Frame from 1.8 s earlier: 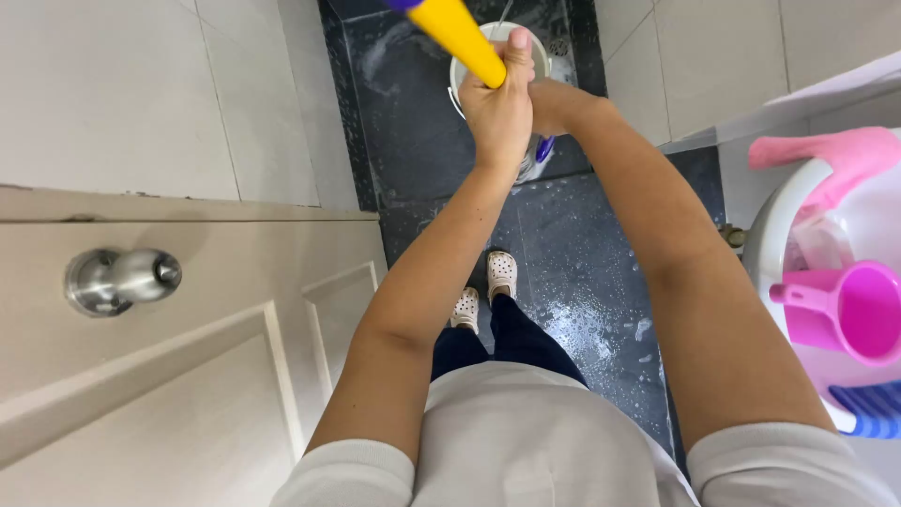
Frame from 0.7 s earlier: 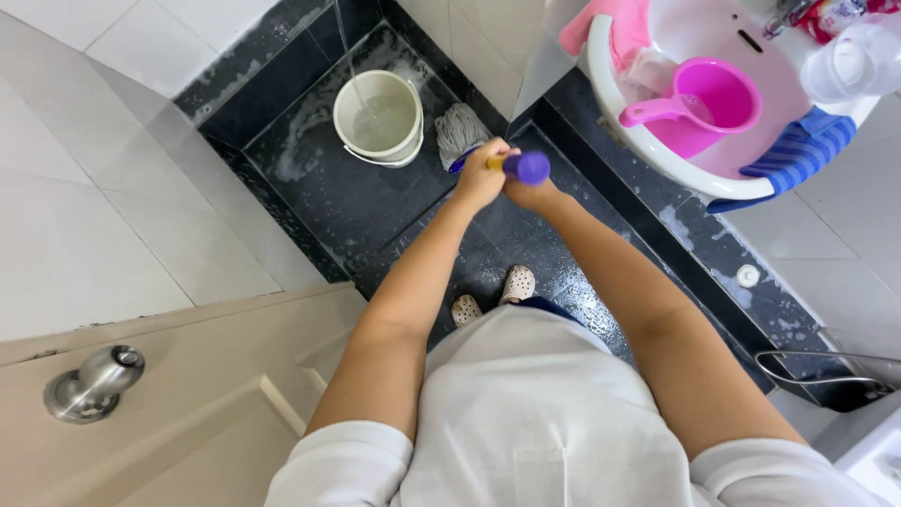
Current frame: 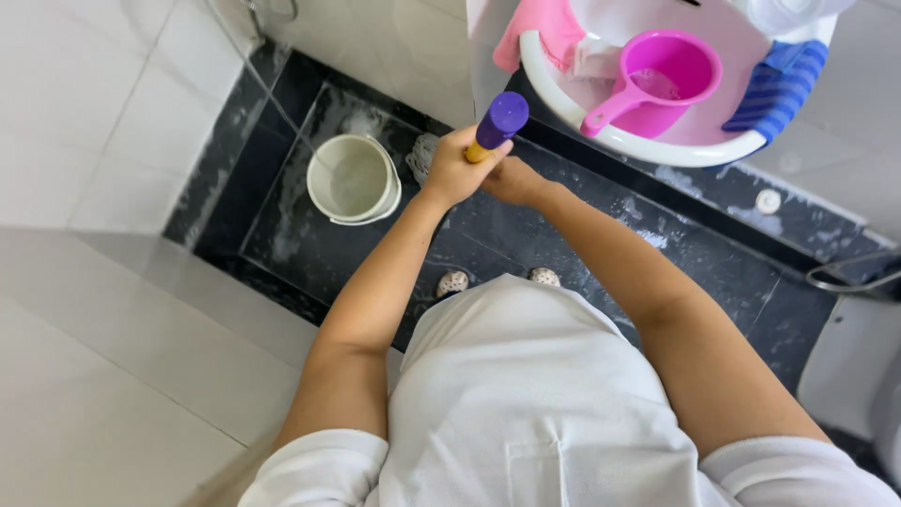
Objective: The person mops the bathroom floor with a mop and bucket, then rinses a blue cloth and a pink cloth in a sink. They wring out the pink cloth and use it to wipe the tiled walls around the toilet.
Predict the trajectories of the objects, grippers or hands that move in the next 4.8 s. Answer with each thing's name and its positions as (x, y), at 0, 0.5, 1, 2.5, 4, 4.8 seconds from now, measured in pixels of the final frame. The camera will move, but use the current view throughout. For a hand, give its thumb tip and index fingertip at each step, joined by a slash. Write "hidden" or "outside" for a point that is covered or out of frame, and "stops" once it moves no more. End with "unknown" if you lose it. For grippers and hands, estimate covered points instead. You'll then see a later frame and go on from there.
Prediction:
yellow-handled string mop: (473, 155) (472, 167) (581, 238) (699, 338) (792, 374) (580, 241)
left hand: (510, 145)/(504, 135) (518, 174)/(513, 171) (642, 283)/(638, 272) (698, 370)/(725, 345) (775, 394)/(769, 392) (556, 242)/(540, 241)
right hand: (475, 181)/(471, 164) (452, 157)/(461, 159) (537, 191)/(545, 204) (682, 309)/(678, 322) (722, 355)/(759, 351) (556, 239)/(579, 232)

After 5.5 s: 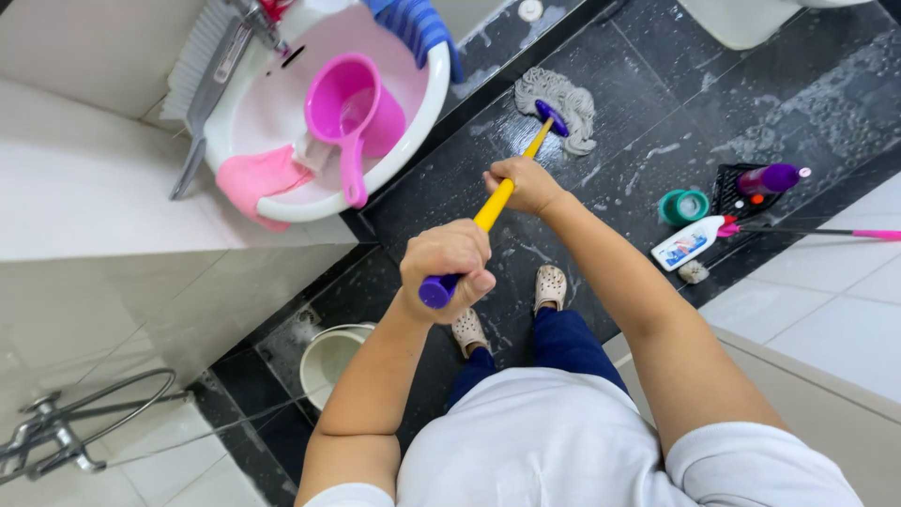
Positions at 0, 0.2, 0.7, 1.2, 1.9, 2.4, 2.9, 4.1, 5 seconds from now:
yellow-handled string mop: (504, 190) (565, 136) (624, 94) (484, 203) (400, 266) (460, 234) hidden (740, 103) (374, 320)
left hand: (497, 282)/(477, 276) (559, 201)/(545, 203) (619, 161)/(612, 161) (452, 253)/(446, 254) (465, 288)/(437, 277) (608, 239)/(607, 208) (764, 31)/(742, 66) outside (349, 373)/(353, 362)
right hand: (484, 178)/(502, 185) (541, 137)/(556, 142) (604, 136)/(611, 101) (495, 215)/(491, 178) (398, 270)/(395, 253) (431, 227)/(437, 218) (563, 180)/(563, 157) (684, 107)/(669, 95) (430, 300)/(421, 284)

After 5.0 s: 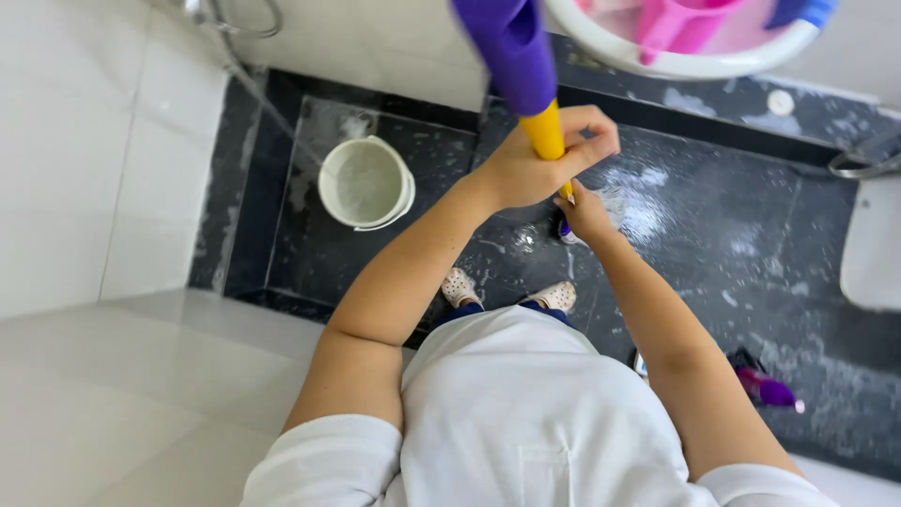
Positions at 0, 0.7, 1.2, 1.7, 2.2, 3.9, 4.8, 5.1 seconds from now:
yellow-handled string mop: (553, 158) (264, 123) (192, 139) (119, 154) (186, 137) (184, 136) (127, 132) (106, 131)
left hand: (612, 151)/(610, 150) (312, 71)/(298, 64) unknown
right hand: (553, 199)/(558, 182) (357, 131)/(341, 106) unknown

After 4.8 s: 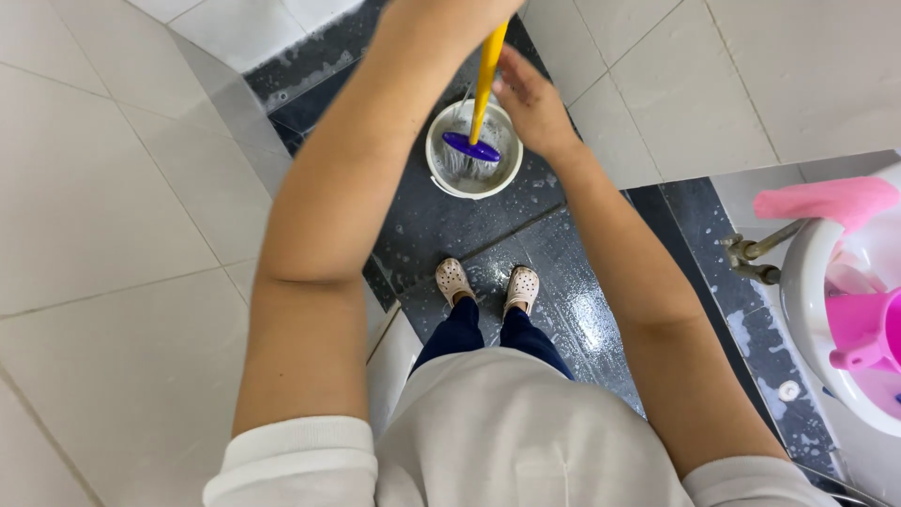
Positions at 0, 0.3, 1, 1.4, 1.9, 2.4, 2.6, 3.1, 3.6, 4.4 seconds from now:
yellow-handled string mop: (509, 57) (503, 44) (597, 5) outside outside stops
right hand: (495, 87)/(498, 46) (501, 51)/(500, 24) (544, 87)/(545, 73) (555, 69)/(548, 72) (527, 31)/(522, 35) outside outside outside outside (757, 221)/(765, 214)

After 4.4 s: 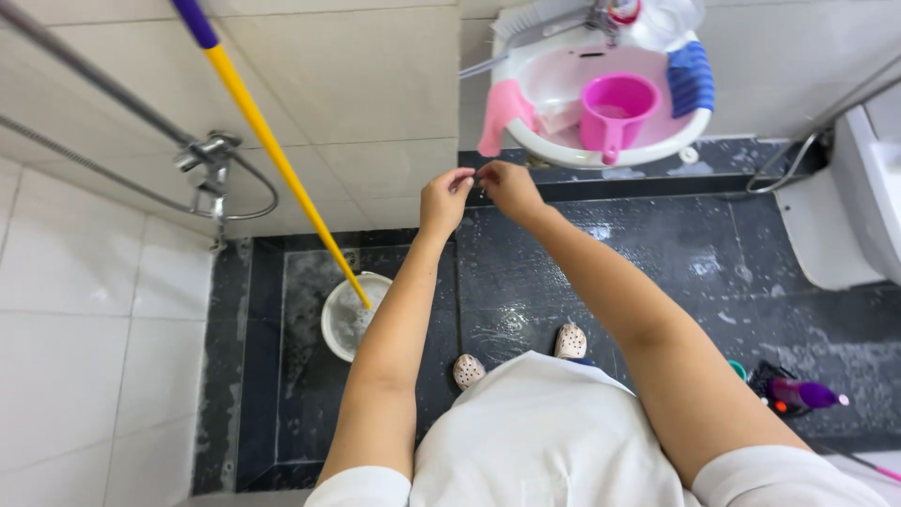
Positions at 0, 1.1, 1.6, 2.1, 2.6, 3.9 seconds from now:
pink plastic water dipper: (617, 110) (625, 100) (636, 94) (634, 92) (611, 70) (586, 67)
blue striped cloth: (690, 79) (690, 79) (690, 79) (694, 74) (679, 102) (584, 153)
left hand: (469, 179)/(469, 171) (627, 128)/(610, 127) (632, 128)/(613, 132) (629, 132)/(608, 130) (635, 120)/(615, 116) (598, 128)/(583, 114)
right hand: (481, 183)/(480, 175) (659, 128)/(654, 122) (675, 120)/(668, 112) (689, 102)/(704, 67) (640, 100)/(637, 92) (591, 140)/(579, 139)

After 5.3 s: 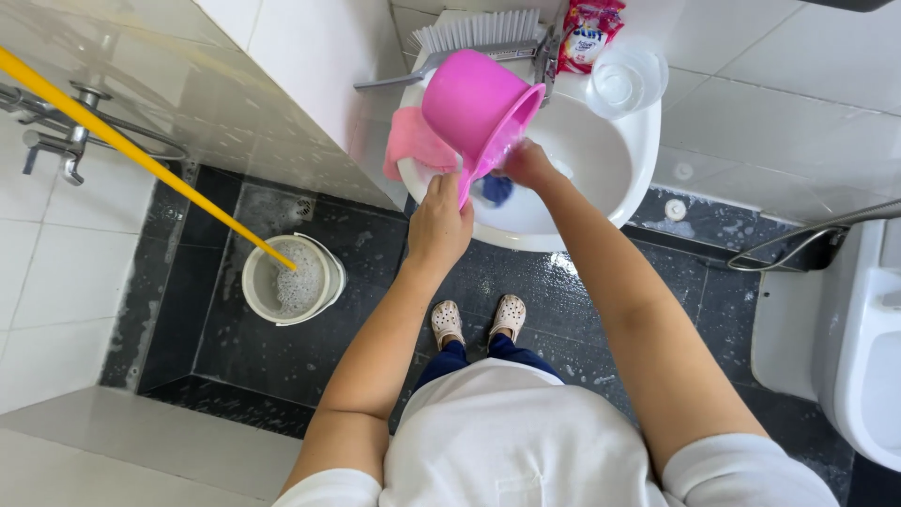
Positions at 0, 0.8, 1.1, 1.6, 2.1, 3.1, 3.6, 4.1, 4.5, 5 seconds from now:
pink plastic water dipper: (481, 113) (476, 146) (506, 151) (515, 142) (528, 127) (500, 69) stops
blue striped cloth: (497, 187) (546, 179) (564, 176) (566, 197) (529, 142) (505, 144) (525, 145) (530, 122) (523, 125) (518, 140)
left hand: (468, 202)/(456, 171) (452, 185)/(443, 181) (473, 175)/(471, 181) (456, 155)/(458, 143) (498, 111)/(501, 97) (531, 60)/(532, 65) (545, 102)/(536, 126) (508, 91)/(516, 120) (536, 106)/(529, 112) (522, 112)/(510, 118)
right hand: (494, 175)/(502, 156) (555, 182)/(563, 170) (570, 179)/(585, 161) (562, 194)/(554, 171) (535, 135)/(531, 119) (516, 116)/(514, 119) (543, 135)/(540, 135) (554, 115)/(532, 110) (536, 115)/(523, 117) (534, 116)/(530, 127)

